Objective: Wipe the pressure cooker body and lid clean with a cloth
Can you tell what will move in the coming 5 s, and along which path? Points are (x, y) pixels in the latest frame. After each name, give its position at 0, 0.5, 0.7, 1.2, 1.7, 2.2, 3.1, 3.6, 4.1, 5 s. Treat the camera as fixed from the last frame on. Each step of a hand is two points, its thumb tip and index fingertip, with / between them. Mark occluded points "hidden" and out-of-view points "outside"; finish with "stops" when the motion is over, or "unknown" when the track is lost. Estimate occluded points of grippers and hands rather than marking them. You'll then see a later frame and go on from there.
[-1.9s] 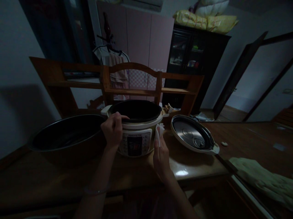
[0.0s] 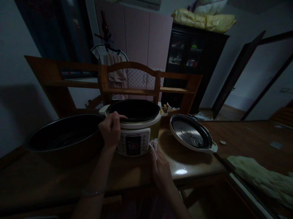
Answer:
white cloth: (154, 146) (159, 147) (161, 135) (150, 138) (142, 146) (155, 149) (149, 148) (132, 152) (133, 156) (133, 152)
right hand: (153, 156)/(152, 143) (161, 149)/(157, 141) (162, 141)/(161, 131) (144, 150)/(148, 133) (142, 160)/(139, 144) (155, 161)/(151, 146) (151, 161)/(146, 147) (138, 167)/(129, 155) (139, 171)/(130, 158) (139, 171)/(129, 157)

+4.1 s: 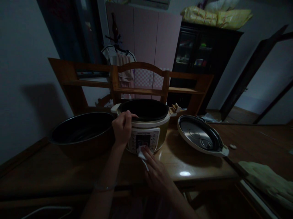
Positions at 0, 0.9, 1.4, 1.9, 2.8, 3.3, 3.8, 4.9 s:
white cloth: (142, 154) (143, 150) (141, 153) (141, 158) (146, 155) (141, 148) (142, 156) (137, 144)
right hand: (148, 169)/(140, 155) (149, 169)/(140, 154) (146, 169)/(139, 153) (145, 175)/(138, 158) (150, 176)/(146, 157) (145, 165)/(139, 148) (146, 175)/(140, 156) (142, 161)/(133, 144)

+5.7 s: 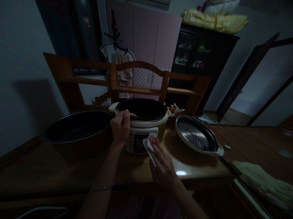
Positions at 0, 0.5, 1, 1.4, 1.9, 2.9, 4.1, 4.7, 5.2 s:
white cloth: (150, 144) (146, 144) (148, 144) (135, 143) (149, 157) (180, 148) (180, 149) (179, 143) (172, 136)
pressure cooker body: (141, 125) (141, 126) (141, 126) (141, 126) (141, 126) (144, 127) (155, 126) (153, 126) (151, 126)
left hand: (128, 112)/(136, 117) (128, 112)/(136, 117) (128, 111)/(137, 116) (128, 111)/(137, 116) (128, 111)/(136, 117) (149, 115)/(148, 119) (140, 112)/(144, 118) (140, 111)/(146, 113) (144, 116)/(145, 121)
right hand: (154, 161)/(148, 146) (150, 160)/(143, 145) (151, 161)/(145, 147) (137, 159)/(129, 146) (155, 165)/(146, 155) (186, 147)/(180, 146) (187, 149)/(180, 147) (182, 147)/(179, 138) (169, 143)/(174, 131)

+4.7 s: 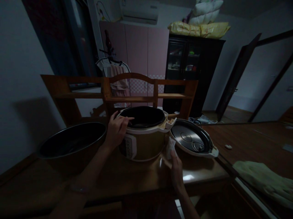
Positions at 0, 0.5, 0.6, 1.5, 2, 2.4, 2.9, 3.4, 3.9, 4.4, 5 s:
white cloth: (171, 148) (161, 142) (160, 142) (160, 147) (139, 153) (135, 146) (151, 154) (132, 152) (133, 165) (138, 167) (160, 153)
pressure cooker body: (142, 133) (141, 133) (140, 133) (138, 135) stops
left hand: (127, 121)/(135, 122) (132, 125)/(135, 129) (131, 125)/(133, 129) (119, 125)/(131, 127) (119, 123)/(131, 127) (121, 122)/(131, 126) (120, 122)/(130, 127) stops
right hand: (173, 151)/(171, 143) (159, 149)/(163, 136) (157, 151)/(161, 138) (154, 156)/(160, 143) (138, 167)/(132, 153) (133, 161)/(126, 150) (146, 172)/(146, 155) (134, 171)/(131, 158) (135, 181)/(131, 173) (142, 178)/(136, 175) (163, 167)/(159, 155)

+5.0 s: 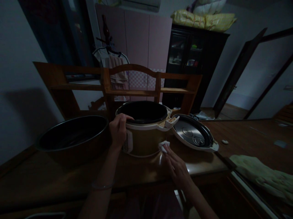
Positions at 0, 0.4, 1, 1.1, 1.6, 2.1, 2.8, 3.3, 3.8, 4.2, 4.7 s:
white cloth: (164, 147) (161, 149) (157, 153) (160, 150) (155, 147) (162, 134) (165, 142) (162, 148) (157, 153) (167, 135) (160, 141)

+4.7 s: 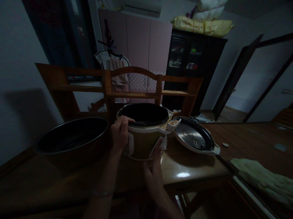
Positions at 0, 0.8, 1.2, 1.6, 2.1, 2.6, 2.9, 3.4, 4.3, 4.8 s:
white cloth: (162, 144) (165, 140) (159, 142) (148, 141) (135, 137) (153, 141) (168, 139) (165, 138) (146, 142) (143, 146)
right hand: (147, 161)/(160, 141) (148, 151)/(162, 135) (144, 157)/(158, 139) (138, 163)/(141, 141) (136, 153)/(129, 141) (153, 158)/(149, 141) (162, 150)/(168, 134) (158, 145)/(168, 130) (138, 166)/(141, 143) (143, 165)/(137, 148)

